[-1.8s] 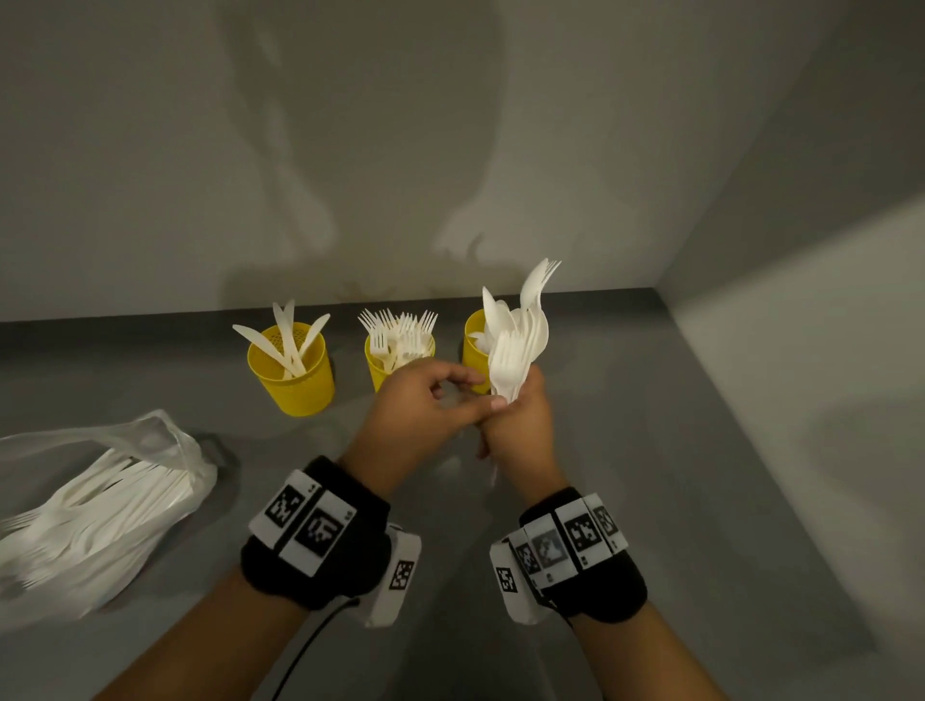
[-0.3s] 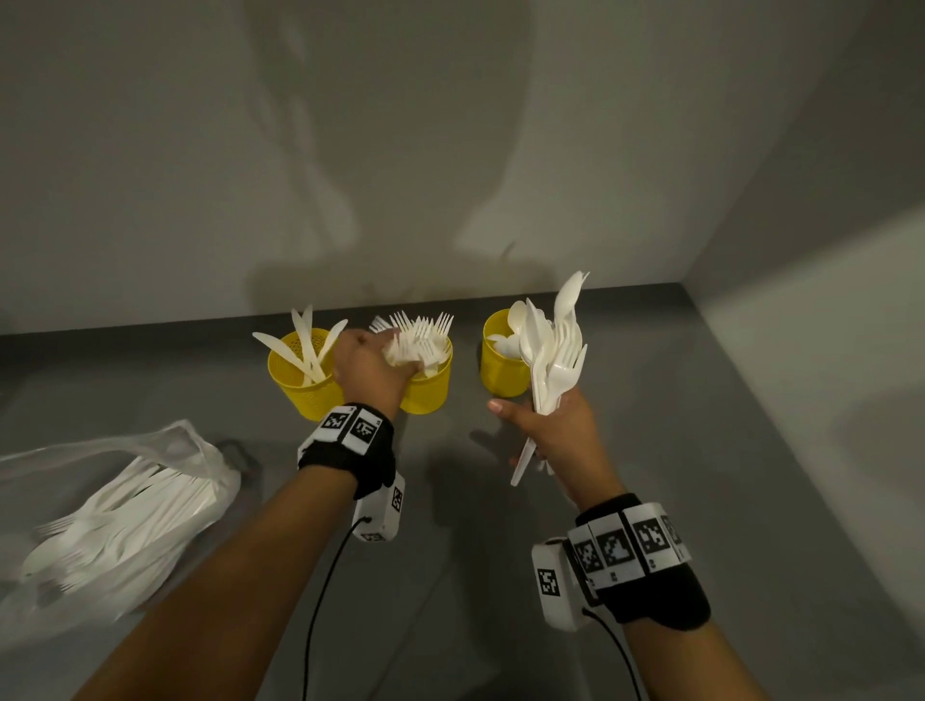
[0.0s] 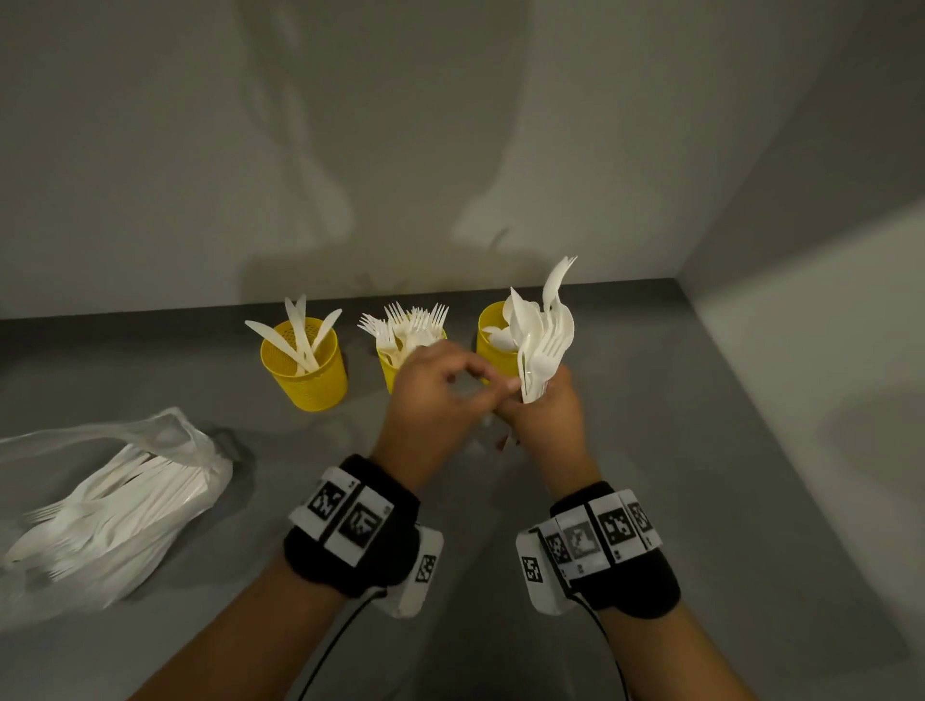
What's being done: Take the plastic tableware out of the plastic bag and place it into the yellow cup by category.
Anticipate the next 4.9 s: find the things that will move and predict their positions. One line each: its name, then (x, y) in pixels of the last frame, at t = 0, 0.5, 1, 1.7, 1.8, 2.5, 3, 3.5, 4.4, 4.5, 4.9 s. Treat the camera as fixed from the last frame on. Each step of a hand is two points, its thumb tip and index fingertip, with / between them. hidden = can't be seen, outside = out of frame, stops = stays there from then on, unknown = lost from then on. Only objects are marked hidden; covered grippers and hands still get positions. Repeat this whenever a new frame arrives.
bunch of white plastic spoons and forks: (539, 354) (529, 351) (571, 356) (550, 358) (549, 361) (545, 346) (554, 346) (565, 351) (645, 343) (641, 343) (614, 336)
white plastic fork: hidden (507, 347) (398, 286) hidden hidden hidden hidden hidden hidden hidden hidden
few white plastic spoons: hidden hidden hidden hidden hidden hidden hidden (539, 344) (506, 268) (512, 290) hidden
left hand: (519, 378)/(501, 374) (501, 378)/(499, 367) (397, 289)/(392, 283) (542, 373)/(545, 366) (545, 377)/(543, 368) (546, 369)/(560, 367) (560, 384)/(577, 356) (552, 368)/(558, 354) (516, 273)/(508, 268) (521, 301)/(509, 294) (506, 315)/(489, 288)
right hand: (489, 369)/(508, 355) (477, 379)/(501, 356) (500, 391)/(538, 366) (490, 399)/(519, 361) (495, 406)/(530, 361) (551, 387)/(548, 360) (568, 390)/(560, 354) (564, 373)/(542, 363) (627, 375)/(609, 373) (625, 373)/(606, 371) (600, 362)/(577, 366)

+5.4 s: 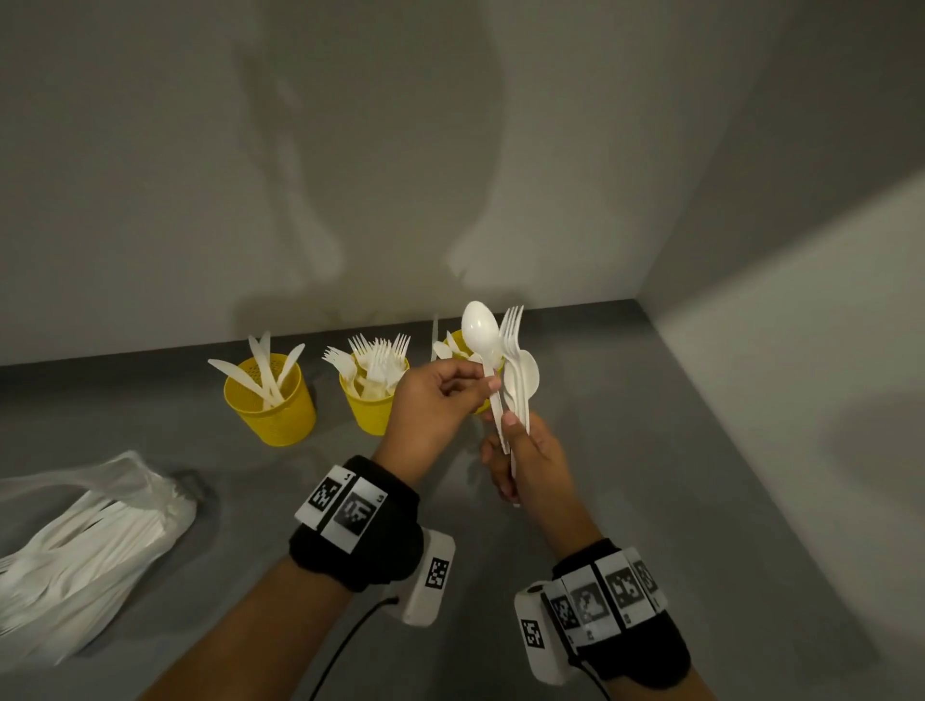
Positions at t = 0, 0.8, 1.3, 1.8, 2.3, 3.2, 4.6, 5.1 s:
bunch of white plastic spoons and forks: (516, 387) (563, 365) (571, 355) (590, 375) (589, 381) (552, 354) (452, 402) (427, 408)
white plastic spoon: (487, 354) (457, 341) hidden hidden hidden hidden hidden hidden
white plastic spoon: (435, 335) (435, 335) (435, 335) (435, 335) (435, 340) (469, 310) hidden hidden
left hand: (496, 381)/(492, 373) (449, 335)/(442, 323) (418, 271)/(428, 260) (437, 329)/(449, 331) (424, 346)/(424, 340) (464, 338)/(458, 346) (352, 358)/(348, 362) (403, 404)/(402, 412)
right hand: (508, 407)/(486, 414) (551, 391)/(528, 394) (558, 379)/(537, 381) (575, 397)/(558, 395) (574, 402)/(554, 399) (542, 382)/(522, 390) (454, 413)/(434, 421) (426, 417)/(413, 405)

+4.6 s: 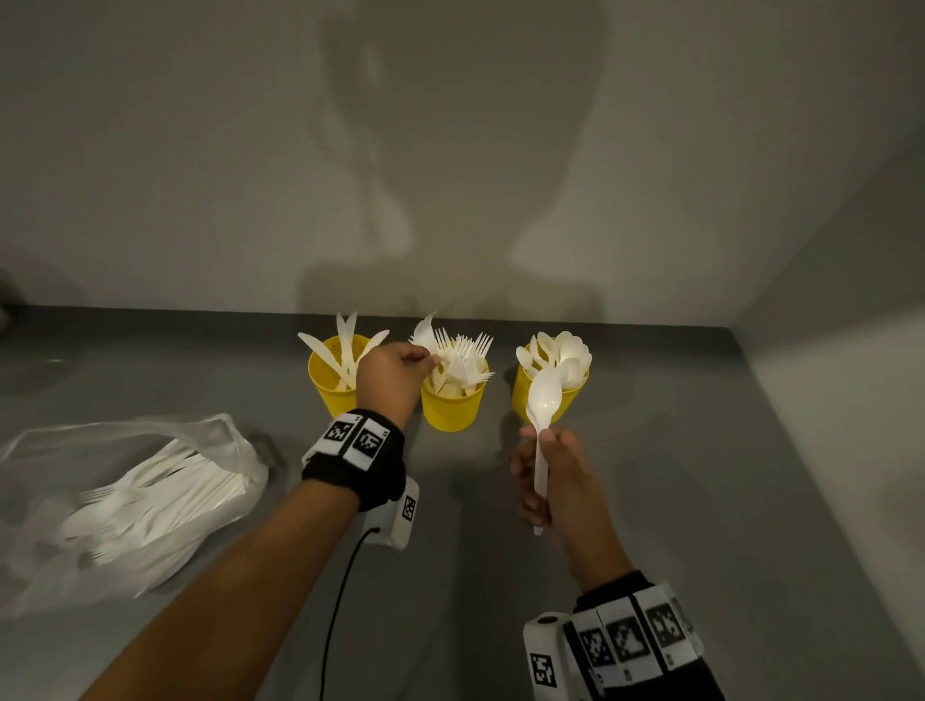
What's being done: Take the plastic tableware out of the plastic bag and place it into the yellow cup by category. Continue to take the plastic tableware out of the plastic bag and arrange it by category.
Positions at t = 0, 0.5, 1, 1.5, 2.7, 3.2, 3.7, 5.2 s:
clear plastic bag: (130, 506) (130, 506) (130, 506) (130, 506) (130, 506) (130, 506) (130, 506) (167, 479)
bunch of white plastic spoons and forks: (542, 419) (516, 422) (499, 428) (560, 419) hidden hidden hidden hidden
white plastic fork: hidden (498, 409) (480, 428) (430, 339) hidden hidden hidden hidden
left hand: (436, 353)/(430, 357) (492, 414)/(490, 422) (482, 431)/(484, 440) (434, 344)/(432, 350) unknown
right hand: (541, 431)/(521, 436) (513, 431)/(501, 416) (497, 441)/(499, 434) (554, 434)/(548, 428) unknown

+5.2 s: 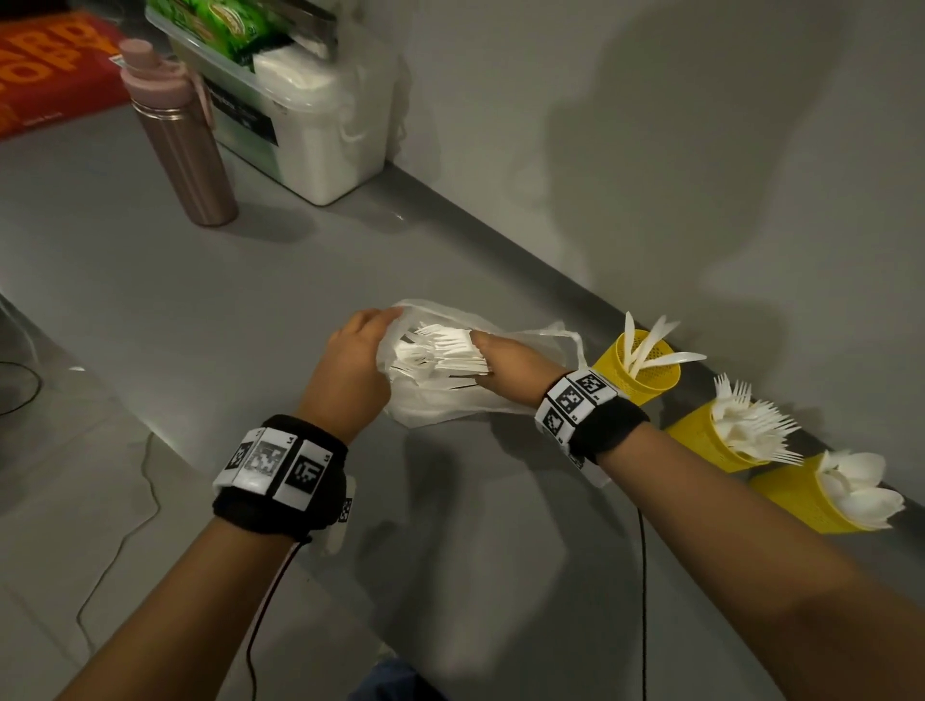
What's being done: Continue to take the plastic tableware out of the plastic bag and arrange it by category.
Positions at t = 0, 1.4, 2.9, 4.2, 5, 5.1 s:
clear plastic bag: (462, 361) (727, 414) stops
bunch of white plastic knives and forks: (448, 353) (894, 549) (878, 531) (907, 500) (890, 509) (895, 508)
few white plastic knives: hidden hidden hidden (888, 464) (675, 336) (667, 345)
left hand: (366, 373)/(400, 309) (866, 583)/(914, 573) (670, 354)/(659, 340) (879, 482)/(898, 489) (683, 354)/(660, 339) (678, 365)/(649, 338)
right hand: (472, 375)/(463, 350) (778, 530)/(805, 540) (825, 486)/(839, 499) (873, 480)/(843, 457) (848, 473)/(851, 482) (850, 471)/(853, 479)

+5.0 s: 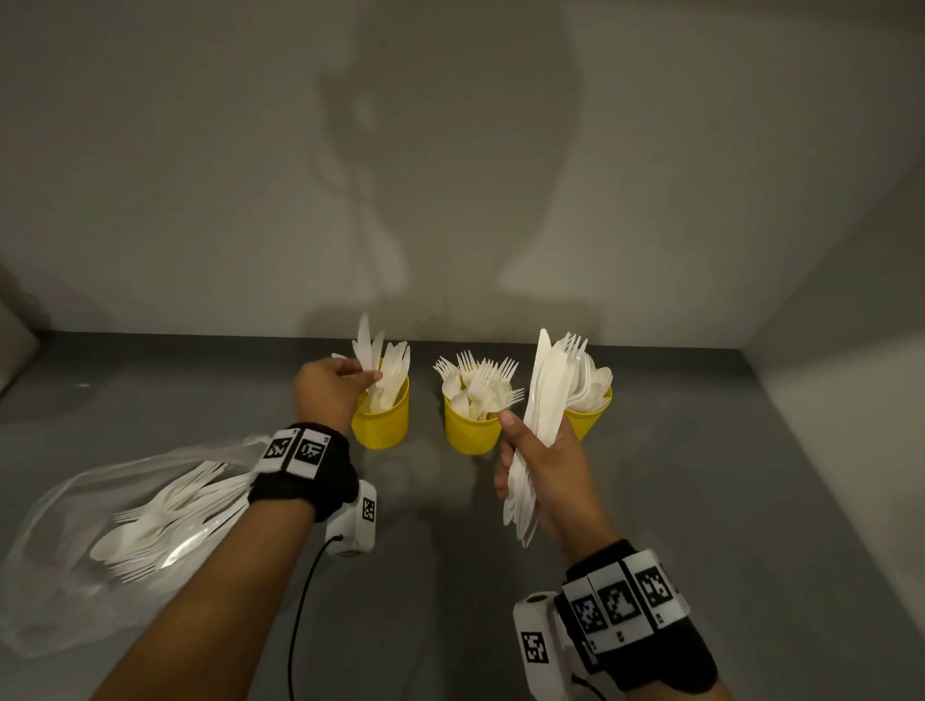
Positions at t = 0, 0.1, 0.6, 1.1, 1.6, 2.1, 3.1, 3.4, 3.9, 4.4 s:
bunch of white plastic knives and forks: (543, 419) (542, 417) (536, 417) (534, 419) (542, 412) (551, 419) (538, 403) (548, 399) (553, 397) (535, 406)
few white plastic knives: hidden hidden hidden hidden (497, 404) (437, 368) (389, 378) hidden hidden hidden
few white plastic knives: hidden hidden hidden hidden hidden hidden hidden hidden (501, 407) (347, 326)
left hand: (379, 371)/(361, 366) (384, 382)/(356, 370) (519, 429)/(516, 412) (531, 447)/(524, 431) (492, 403)/(500, 397) (441, 371)/(451, 368) (525, 436)/(520, 425) (537, 447)/(537, 429) (496, 412)/(510, 397) (354, 332)/(353, 324)
right hand: (502, 411)/(514, 413) (499, 410)/(511, 412) (473, 452)/(480, 422) (468, 448)/(477, 430) (494, 409)/(504, 403) (512, 406)/(509, 414) (493, 429)/(512, 409) (548, 398)/(488, 395) (468, 462)/(524, 404) (521, 418)/(513, 425)

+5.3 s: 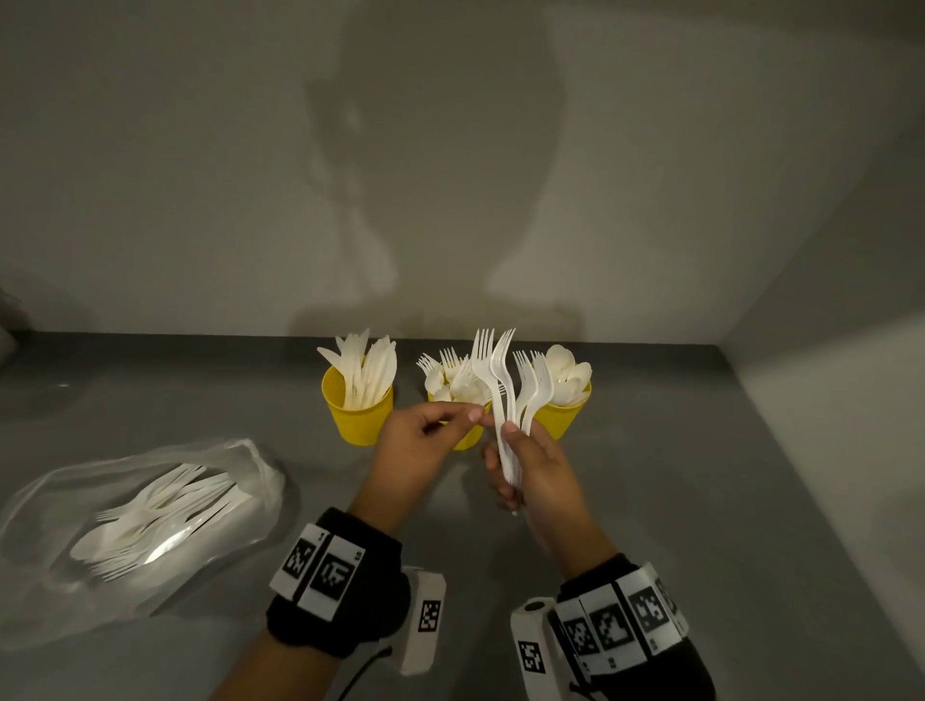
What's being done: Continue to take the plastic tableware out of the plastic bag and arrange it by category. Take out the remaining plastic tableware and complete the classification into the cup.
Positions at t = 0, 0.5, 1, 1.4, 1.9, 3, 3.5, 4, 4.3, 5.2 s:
clear plastic bag: (137, 538) (137, 538) (137, 538) (137, 538) (137, 538) (137, 538) (137, 538) (137, 538) (137, 538) (101, 541)
bunch of mixed white plastic cutlery: (159, 520) (159, 520) (159, 520) (159, 520) (159, 520) (159, 520) (159, 520) (159, 520) (134, 529) (148, 529)
left hand: (478, 412)/(490, 411) (402, 502)/(410, 515) unknown
right hand: (507, 423)/(481, 418) (505, 409)/(493, 403) unknown

